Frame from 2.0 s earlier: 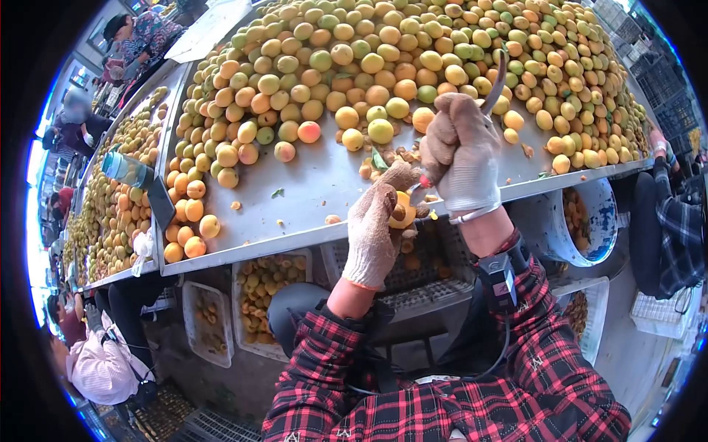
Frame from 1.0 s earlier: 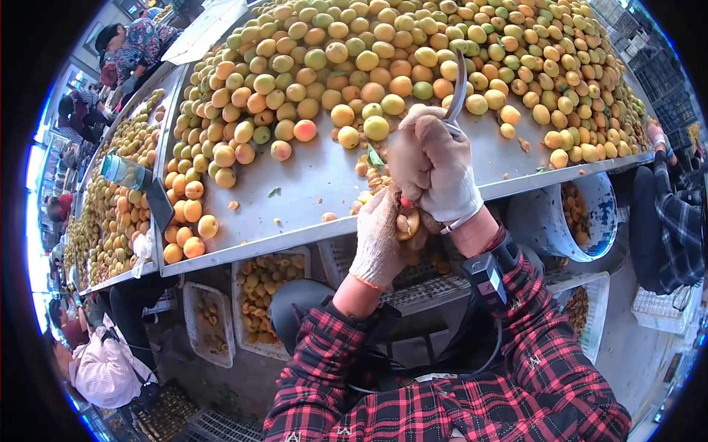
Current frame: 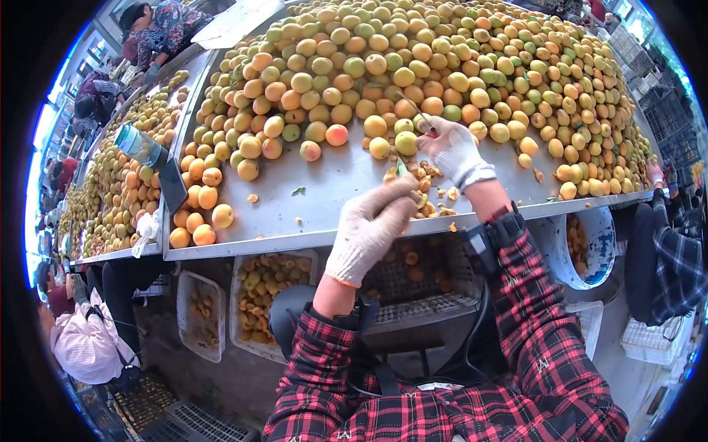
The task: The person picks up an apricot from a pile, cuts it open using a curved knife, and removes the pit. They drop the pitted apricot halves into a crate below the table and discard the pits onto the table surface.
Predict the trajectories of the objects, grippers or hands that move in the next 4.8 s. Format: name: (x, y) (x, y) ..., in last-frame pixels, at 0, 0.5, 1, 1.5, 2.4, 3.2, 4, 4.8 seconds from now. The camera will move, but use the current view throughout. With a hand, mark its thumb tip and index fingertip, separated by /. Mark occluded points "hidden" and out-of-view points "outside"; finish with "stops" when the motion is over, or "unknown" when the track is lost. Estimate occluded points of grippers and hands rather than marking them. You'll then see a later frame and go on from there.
curved knife: (428, 125) (411, 133) (441, 161) (423, 178) (415, 177) (411, 196) (402, 203) (406, 200)
yellow-green apricot: (406, 143) (392, 150) (400, 186) (400, 202) (396, 193) (388, 198) (381, 186) (386, 188)
left hand: (409, 205)/(412, 191) (373, 180)/(366, 164) (401, 189)/(399, 161) (389, 190)/(399, 178) (404, 193)/(401, 174) (392, 193)/(392, 172) (390, 192)/(379, 160) (394, 192)/(384, 160)
right hand: (416, 137)/(423, 122) (394, 162)/(399, 138) (444, 168)/(420, 151) (430, 178)/(408, 183) (409, 187)/(404, 164) (410, 209)/(413, 224) (395, 219)/(398, 207) (396, 216)/(401, 204)

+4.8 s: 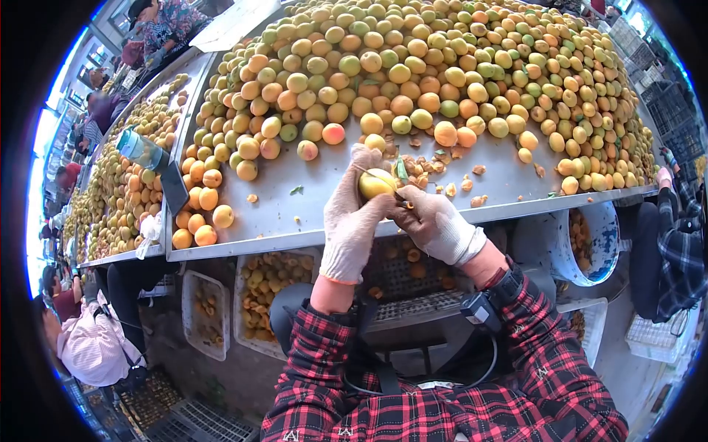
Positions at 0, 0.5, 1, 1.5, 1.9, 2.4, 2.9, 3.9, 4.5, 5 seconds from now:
curved knife: (399, 198) (391, 204) (390, 205) (396, 201) (388, 204) (423, 169) (425, 171) (505, 133) (473, 149) (518, 134)
yellow-green apricot: (377, 186) (370, 187) (371, 186) (376, 182) (354, 180) (404, 199) (404, 192) (429, 223) stops
left hand: (386, 190)/(376, 158) (383, 187)/(374, 164) (389, 187)/(379, 163) (390, 193)/(379, 154) (359, 183)/(347, 148) (417, 213)/(402, 158) (391, 195)/(393, 164) (414, 201)/(426, 196) (430, 209)/(425, 199) (417, 198)/(424, 201)
right hand: (390, 214)/(394, 202) (383, 219)/(389, 206) (380, 215)/(378, 229) (389, 210)/(390, 231) (380, 227)/(384, 216) (408, 193)/(405, 186) (411, 193)/(405, 188) (487, 121)/(467, 122) (437, 162)/(430, 162) (499, 120)/(476, 134)

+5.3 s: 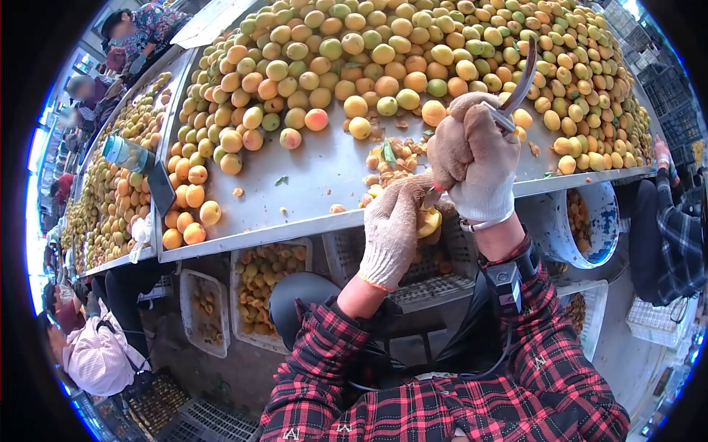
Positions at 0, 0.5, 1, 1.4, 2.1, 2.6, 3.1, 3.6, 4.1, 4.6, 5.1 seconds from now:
curved knife: (503, 112) (461, 133) (483, 161) (416, 144) (427, 151) (448, 95) (429, 105) (411, 160) (397, 182) (400, 180) (413, 173)
yellow-green apricot: (426, 221) (427, 229) (427, 247) (388, 172) (368, 184) hidden hidden hidden hidden hidden hidden
large orange apricot: (434, 113) (434, 113) (434, 113) (434, 113) (434, 113) (430, 113) (397, 121) (352, 162) (356, 169) (370, 171) (385, 160)
left hand: (408, 190)/(427, 187) (416, 191)/(428, 198) (443, 230)/(442, 205) (375, 169)/(378, 146) (342, 172)/(355, 149) (369, 177)/(377, 163) (373, 169)/(378, 154) (376, 181)/(342, 135) (384, 185)/(350, 148) (390, 190)/(361, 140) (371, 186)/(374, 156)
right hand: (468, 106)/(455, 108) (423, 153)/(415, 153) (430, 193)/(422, 187) (393, 163)/(401, 150) (414, 190)/(398, 175) (436, 107)/(440, 95) (406, 143)/(400, 106) (400, 181)/(396, 171) (381, 206)/(383, 186) (381, 201)/(377, 176) (391, 203)/(385, 192)

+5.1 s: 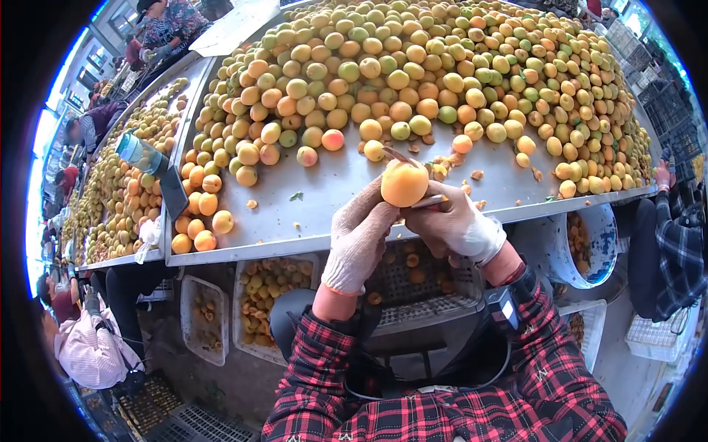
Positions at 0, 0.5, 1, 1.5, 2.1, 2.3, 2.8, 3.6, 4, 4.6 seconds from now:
curved knife: (427, 196) (402, 209) (399, 210) (410, 206) (406, 208) (402, 214) (397, 218) (420, 183) (421, 193) (413, 209)
large orange apricot: (404, 183) (379, 196) (377, 182) (376, 187) (386, 187) (380, 191) (375, 190) (397, 199) (391, 200) (388, 207)
left hand: (389, 206)/(392, 178) (396, 212)/(371, 164) (367, 183)/(373, 162) (364, 187)/(370, 161) (389, 200)/(387, 177) (392, 199)/(377, 169) (395, 199)/(378, 165) (408, 203)/(387, 170) (369, 192)/(386, 176) (380, 197)/(391, 191)
right hand: (407, 223)/(400, 212) (388, 223)/(388, 204) (386, 227)/(387, 210) (392, 224)/(391, 200) (394, 218)/(397, 201) (392, 223)/(390, 204) (387, 240)/(385, 232) (403, 190)/(396, 197) (387, 201)/(391, 196) (391, 228)/(405, 215)

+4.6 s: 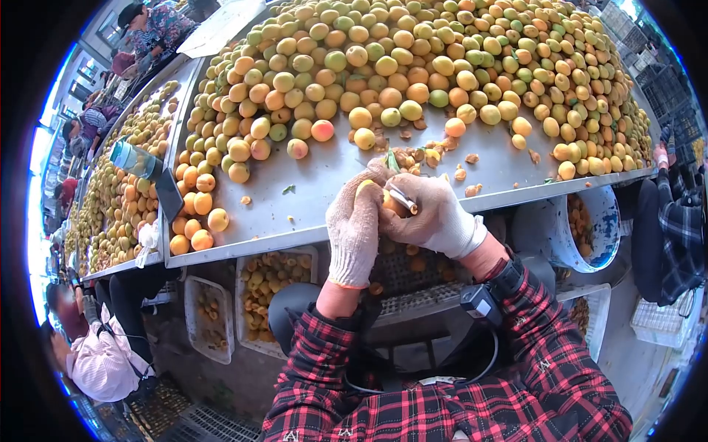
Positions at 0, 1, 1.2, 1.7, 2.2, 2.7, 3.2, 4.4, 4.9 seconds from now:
curved knife: (402, 196) (493, 122) (494, 124) (461, 142) (479, 132) (473, 156) (385, 187) (500, 112) (449, 115)
large orange apricot: (374, 194) (412, 217) (422, 219) (422, 234) (424, 226) (426, 232) hidden (438, 267) hidden
left hand: (366, 184)/(379, 179) (405, 193)/(416, 188) (431, 234)/(417, 194) (428, 240)/(420, 207) (415, 203)/(419, 200) (442, 232)/(439, 203) (371, 181)/(383, 167) (445, 251)/(458, 236) (411, 202)/(420, 188)
right hand: (379, 216)/(394, 202) (480, 109)/(448, 105) (468, 109)/(451, 109) (430, 146)/(415, 151) (455, 123)/(435, 131) (427, 179)/(421, 174) (384, 211)/(378, 191) (481, 121)/(485, 125) (447, 124)/(449, 123)

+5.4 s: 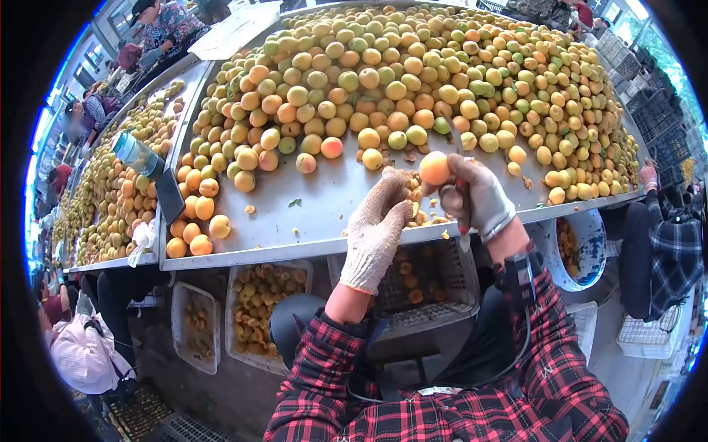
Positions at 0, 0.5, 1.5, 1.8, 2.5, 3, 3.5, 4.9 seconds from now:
curved knife: (460, 182) (430, 201) (421, 211) (424, 198) (442, 191) (442, 181) (443, 189) (650, 302)
reddish-orange apricot: (435, 169) (402, 193) (396, 202) (402, 195) (360, 194) (417, 207) (414, 203) (409, 199)
left hand: (405, 206)/(402, 181) (403, 207)/(398, 169) (409, 215)/(394, 180) (412, 213)/(401, 184) (381, 200)/(359, 177) (420, 227)/(408, 184) (410, 211)/(415, 186) (392, 191)/(408, 177)
right hand: (453, 155)/(434, 175) (419, 210)/(415, 221) (404, 228)/(394, 210) (407, 219)/(399, 201) (424, 204)/(415, 202) (422, 194)/(409, 190) (419, 199)/(415, 191) (650, 371)/(639, 382)

